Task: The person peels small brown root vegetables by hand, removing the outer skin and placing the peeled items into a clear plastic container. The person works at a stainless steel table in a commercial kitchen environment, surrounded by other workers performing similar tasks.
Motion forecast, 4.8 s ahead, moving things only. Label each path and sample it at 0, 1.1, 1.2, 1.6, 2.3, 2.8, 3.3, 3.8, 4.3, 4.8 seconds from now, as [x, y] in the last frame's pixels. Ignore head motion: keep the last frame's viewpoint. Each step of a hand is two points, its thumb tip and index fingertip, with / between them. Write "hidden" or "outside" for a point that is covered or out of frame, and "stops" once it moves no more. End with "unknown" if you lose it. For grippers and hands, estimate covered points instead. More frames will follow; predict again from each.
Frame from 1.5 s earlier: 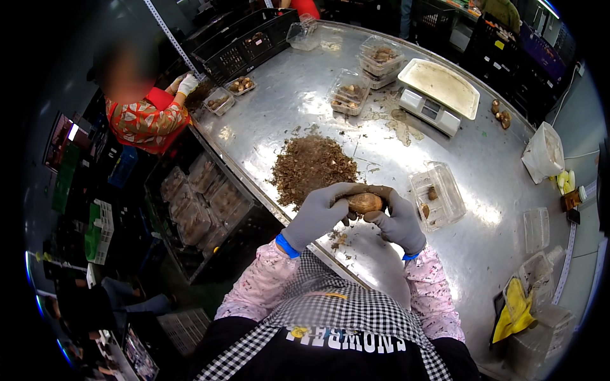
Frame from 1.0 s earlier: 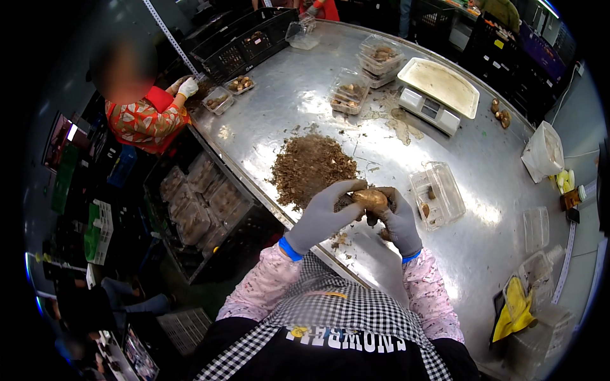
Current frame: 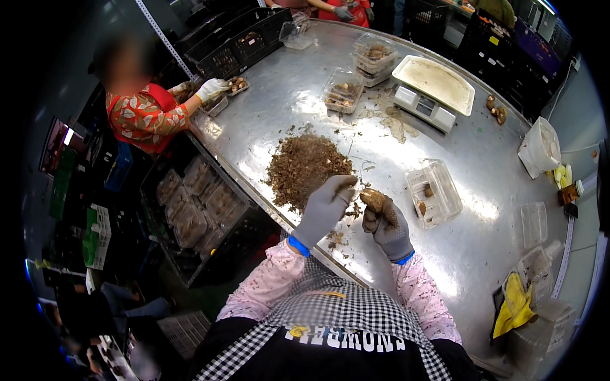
small brown oval taro root: [374, 200] [380, 224] [374, 220] [359, 197] [349, 186] [342, 194] [339, 194] [345, 184] [342, 186] [343, 193]
left hand: [350, 190]/[354, 186] [360, 200]/[358, 194] [363, 202]/[366, 207] [354, 189]/[356, 176] [336, 172]/[343, 162] [340, 192]/[346, 179] [327, 180]/[343, 181] [329, 177]/[344, 173] [327, 170]/[348, 176] [330, 179]/[353, 180]
right hand: [382, 205]/[367, 197] [375, 236]/[381, 220] [367, 234]/[374, 214] [362, 196]/[354, 197] [349, 175]/[342, 179] [346, 198]/[350, 198] [354, 197]/[350, 186] [362, 180]/[365, 186] [357, 195]/[361, 192] [352, 196]/[357, 197]

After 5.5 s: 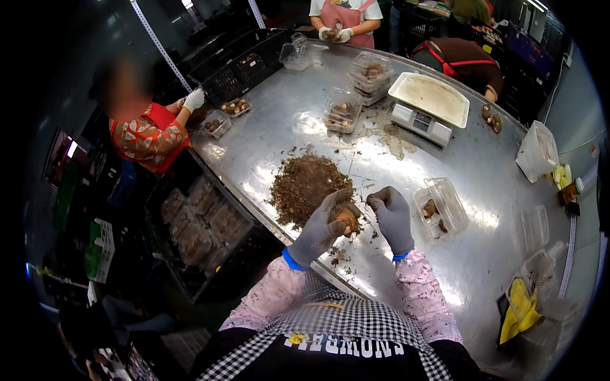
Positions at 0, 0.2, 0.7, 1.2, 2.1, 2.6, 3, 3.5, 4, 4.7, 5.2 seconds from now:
small brown oval taro root: [345, 220] [342, 220] [343, 217] [349, 227] [344, 224] [339, 216] [342, 206] [340, 209] [335, 208] [339, 213] [354, 243]
left hand: [341, 221]/[351, 194] [338, 223]/[349, 189] [341, 224]/[346, 199] [355, 243]/[349, 197] [346, 234]/[342, 194] [343, 226]/[336, 190] [343, 218]/[339, 188] [340, 215]/[331, 189] [320, 207]/[332, 197] [332, 223]/[338, 208] [348, 232]/[349, 223]
right hand: [372, 199]/[373, 203] [365, 213]/[362, 206] [362, 212]/[362, 208] [364, 214]/[366, 211] [359, 211]/[363, 207] [353, 217]/[359, 211] [359, 218]/[363, 218] [352, 212]/[357, 211] [350, 210]/[359, 215] [344, 218]/[351, 220] [352, 248]/[356, 222]

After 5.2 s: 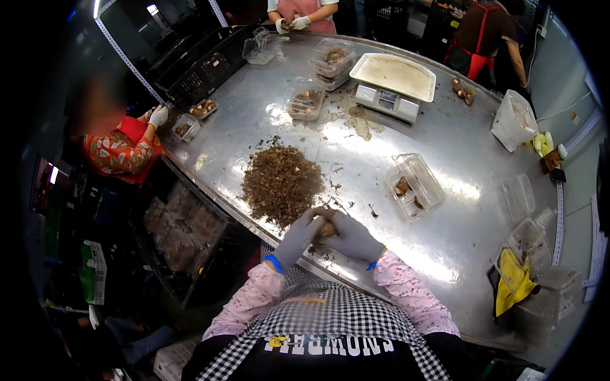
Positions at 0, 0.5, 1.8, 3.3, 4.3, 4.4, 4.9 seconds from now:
small brown oval taro root: [326, 229] [417, 185] hidden hidden hidden hidden hidden
clear plastic clamshell box full of taro: hidden hidden [193, 237] [180, 211] [344, 226] [343, 226] [332, 222]
left hand: [319, 218]/[321, 209] [338, 252]/[342, 251] [187, 259]/[192, 253] [188, 241]/[185, 223] [318, 233]/[315, 227] [317, 233]/[314, 228] [312, 227]/[315, 224]
right hand: [325, 234]/[326, 208] [395, 208]/[403, 195] [199, 224]/[202, 222] [209, 216]/[221, 190] [378, 244]/[382, 237] [377, 243]/[381, 237] [370, 239]/[370, 236]

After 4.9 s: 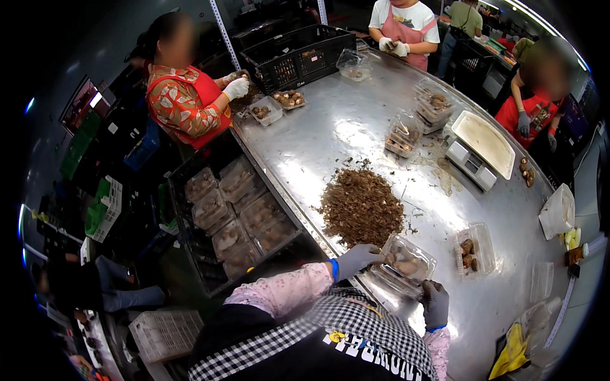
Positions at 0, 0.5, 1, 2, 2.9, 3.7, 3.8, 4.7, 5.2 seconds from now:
clear plastic clamshell box full of taro: [405, 264] [406, 259] [405, 261] [411, 256] [420, 252] stops
small brown round taro root: hidden hidden hidden hidden [387, 236] [365, 221] [362, 221] [353, 209] [359, 213]
left hand: [381, 262]/[382, 259] [375, 265]/[383, 253] [394, 230]/[394, 219] [402, 229]/[405, 214] [386, 234]/[391, 227] [361, 220]/[371, 210] [361, 223]/[369, 213] [349, 206]/[360, 208] [359, 223]/[367, 210]
right hand: [425, 286]/[424, 283] [439, 277]/[428, 279] [433, 251]/[437, 242] [423, 251]/[427, 246] [387, 237]/[388, 231] [368, 225]/[371, 222] [365, 228]/[368, 226] [366, 224]/[374, 225] [362, 228]/[367, 227]

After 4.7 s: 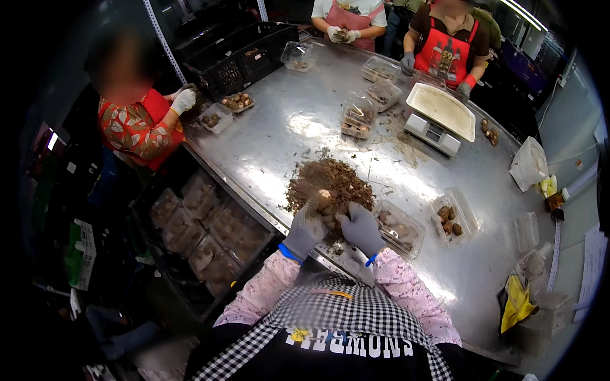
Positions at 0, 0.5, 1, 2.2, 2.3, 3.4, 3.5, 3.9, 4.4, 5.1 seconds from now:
small brown round taro root: [322, 200] [328, 203] [328, 204] [324, 207] [327, 207] [328, 206] [331, 207] [327, 208] [331, 209] [324, 213]
left hand: [317, 198]/[329, 198] [331, 213]/[336, 198] [328, 215]/[333, 198] [315, 201]/[330, 195] [324, 205]/[331, 195] [319, 202]/[332, 195] [323, 200]/[336, 195] [328, 212]/[331, 197] [327, 215]/[330, 202] [316, 212]/[325, 193]

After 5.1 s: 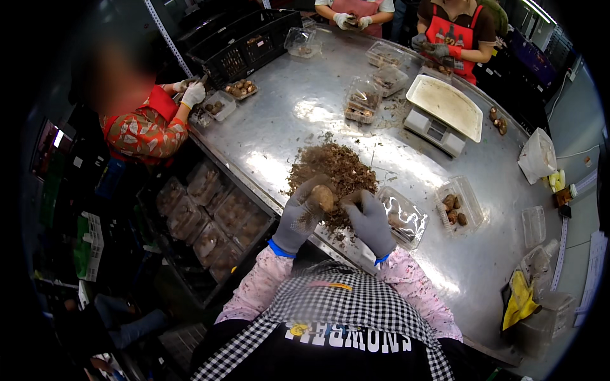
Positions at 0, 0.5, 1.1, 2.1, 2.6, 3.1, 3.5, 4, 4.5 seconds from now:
small brown round taro root: [323, 198] [330, 197] [327, 201] [406, 178] [410, 171] stops
large reddish-brown taro root: hidden hidden hidden [396, 221] [396, 221] [384, 209] [351, 188] [335, 178] [336, 171]
left hand: [314, 197]/[325, 178] [320, 194]/[332, 192] [317, 190]/[331, 196] [407, 183]/[406, 174] [410, 195]/[413, 186] [378, 198]/[392, 198] [345, 182]/[344, 181] [323, 174]/[322, 175] [317, 172]/[326, 167]
right hand: [346, 204]/[349, 201] [343, 202]/[348, 192] [372, 242]/[370, 236] [439, 203]/[439, 198] [430, 200]/[432, 194] [406, 208]/[407, 195] [359, 181]/[353, 181] [343, 165]/[340, 164] [337, 169]/[342, 173]

